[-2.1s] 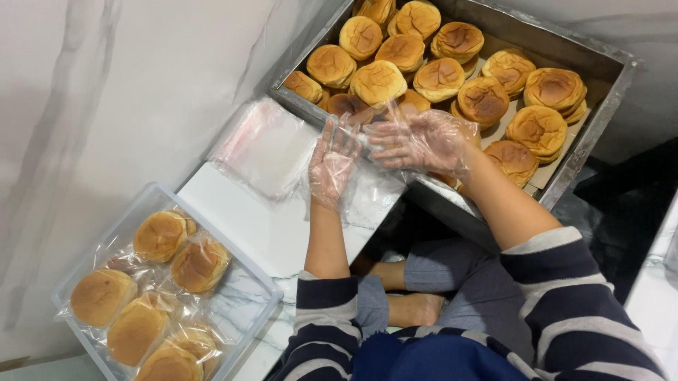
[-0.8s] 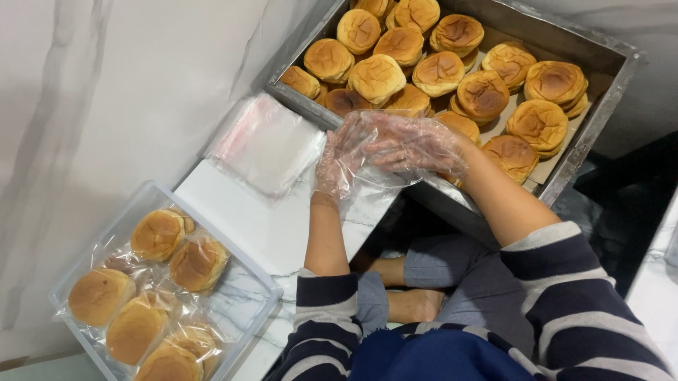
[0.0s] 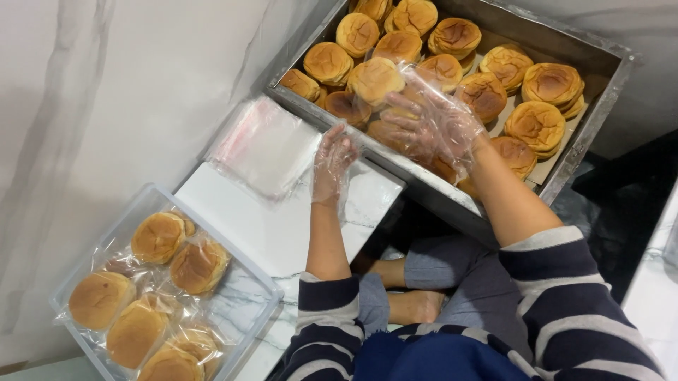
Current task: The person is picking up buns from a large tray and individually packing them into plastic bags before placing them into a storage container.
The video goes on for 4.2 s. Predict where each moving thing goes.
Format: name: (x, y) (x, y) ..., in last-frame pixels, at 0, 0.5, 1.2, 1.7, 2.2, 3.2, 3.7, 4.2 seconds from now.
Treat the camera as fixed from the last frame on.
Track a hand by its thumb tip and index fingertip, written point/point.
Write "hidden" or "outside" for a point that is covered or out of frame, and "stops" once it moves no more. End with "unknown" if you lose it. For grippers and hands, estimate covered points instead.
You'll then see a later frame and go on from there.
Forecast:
clear plastic bag: (394, 111) (383, 124) (375, 162) (369, 165) (365, 164) (357, 158) stops
left hand: (347, 144)/(341, 126) (348, 144)/(345, 130) (336, 133)/(349, 116) (332, 132)/(349, 113) (326, 137)/(340, 129) (310, 142)/(321, 139) stops
right hand: (438, 92)/(411, 74) (428, 88)/(403, 78) (398, 126)/(367, 135) (398, 114)/(360, 128) (400, 119)/(362, 146) (448, 84)/(437, 89) (581, 43)/(576, 43) (577, 98)/(581, 85)

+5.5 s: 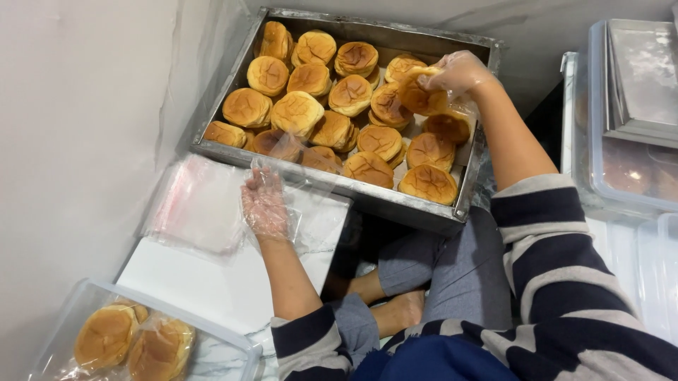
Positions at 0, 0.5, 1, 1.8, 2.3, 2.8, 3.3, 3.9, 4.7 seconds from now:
round golden bun: (423, 91) (391, 99) (397, 98) (388, 99) (384, 107) (366, 102) (329, 117) (315, 160) (302, 167)
left hand: (242, 189)/(250, 187) (243, 189)/(251, 187) (243, 188)/(250, 186) (241, 190)/(246, 184) (241, 191)/(246, 185) (239, 191)/(245, 184) (235, 190)/(242, 182) (237, 189)/(246, 177) (227, 187)/(250, 174)
right hand: (428, 86)/(436, 79) (407, 94)/(407, 90) (423, 74)/(420, 73) (377, 107)/(398, 79) (379, 109)/(380, 93) (376, 87)/(380, 82) (344, 96)/(345, 96) (324, 134)/(321, 129) (308, 151)/(313, 149)

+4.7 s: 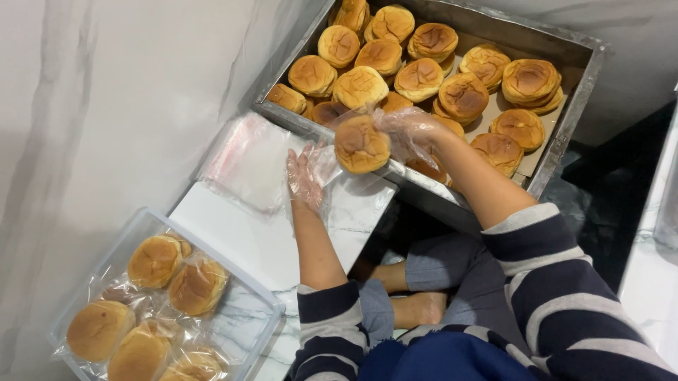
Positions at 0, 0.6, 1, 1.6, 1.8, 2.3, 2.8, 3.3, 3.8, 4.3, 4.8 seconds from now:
round golden bun: (362, 144) (359, 151) (359, 154) (313, 143) (320, 140) (344, 150) (349, 181) (345, 180) (344, 179) (343, 179) (338, 180)
clear plastic bag: (337, 162) (354, 158) (356, 159) (320, 138) (325, 135) (344, 146) (346, 177) (345, 181) (344, 180) (343, 180) (339, 183)
left hand: (287, 149)/(309, 141) (319, 145)/(330, 137) (319, 145)/(334, 137) (297, 144)/(299, 145) (301, 141)/(302, 142) (297, 161)/(309, 152) (308, 175)/(307, 174) (310, 184)/(306, 183) (302, 181)/(299, 181) (297, 178)/(296, 182) (304, 183)/(302, 169)
right hand: (373, 128)/(377, 128) (377, 130)/(376, 140) (374, 133)/(381, 146) (381, 97)/(372, 108) (374, 116)/(366, 118) (375, 123)/(376, 121) (369, 153)/(368, 153) (367, 160)/(368, 154) (374, 155)/(377, 145) (375, 152)/(364, 145) (360, 157)/(359, 154)

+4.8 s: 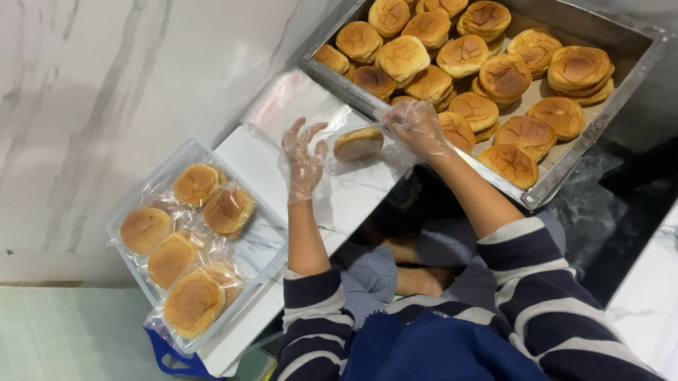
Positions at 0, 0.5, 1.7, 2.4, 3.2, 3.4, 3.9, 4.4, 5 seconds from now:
round golden bun: (358, 144) (334, 145) (227, 256) (230, 261) (234, 243) stops
clear plastic bag: (359, 147) (337, 150) (226, 254) (229, 258) (233, 241) stops
left hand: (323, 139)/(323, 125) (296, 147)/(294, 150) (167, 264)/(171, 268) (169, 260)/(168, 261) (175, 209)/(176, 198) (184, 193)/(187, 180) (186, 192)/(191, 190) (174, 189)/(173, 196) (126, 61)/(131, 63)
right hand: (383, 122)/(382, 120) (359, 119)/(359, 116) (217, 217)/(218, 216) (226, 222)/(225, 216) (323, 126)/(326, 118) (270, 160)/(270, 155) (213, 201)/(217, 198) (223, 217)/(213, 204) (323, 79)/(331, 75)

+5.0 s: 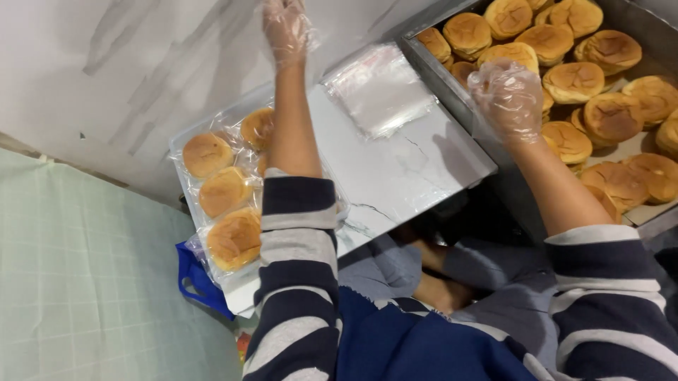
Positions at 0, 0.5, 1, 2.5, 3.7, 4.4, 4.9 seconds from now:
clear plastic bag: hidden hidden hidden (392, 84) (389, 83) (388, 80) (440, 56)
left hand: outside/(296, 1) (360, 90)/(353, 85) (334, 68)/(333, 65) (349, 73)/(343, 69) (354, 67)/(353, 69) (360, 53)/(350, 53) (449, 14)/(450, 20)
right hand: (477, 81)/(485, 79) (538, 93)/(558, 95) (530, 120)/(547, 89) (530, 83)/(537, 91) (550, 111)/(546, 109) (552, 114)/(548, 111) (549, 71)/(555, 71)

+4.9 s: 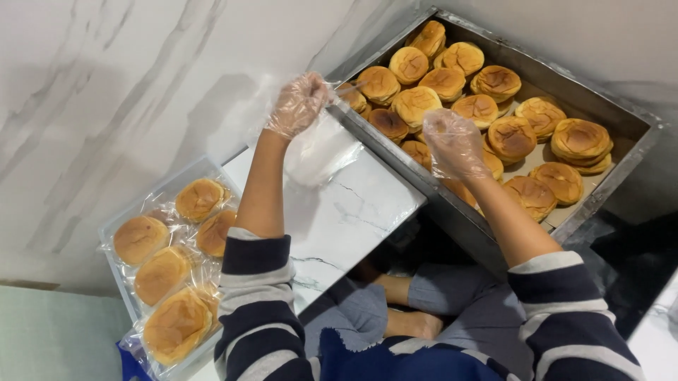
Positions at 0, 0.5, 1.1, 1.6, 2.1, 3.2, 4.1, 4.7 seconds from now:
clear plastic bag: (331, 122) (378, 133) (400, 152) (402, 161) (398, 167) (393, 165) (389, 169) (385, 165)
left hand: (322, 91)/(326, 95) (381, 101)/(379, 96) (348, 139)/(377, 120) (369, 145)/(382, 126) stops
right hand: (419, 125)/(426, 123) (411, 121)/(409, 116) (439, 125)/(443, 123) (429, 135)/(436, 132) (425, 143)/(430, 137) (431, 143)/(434, 138) (425, 147)/(431, 142) (428, 137)/(433, 138)

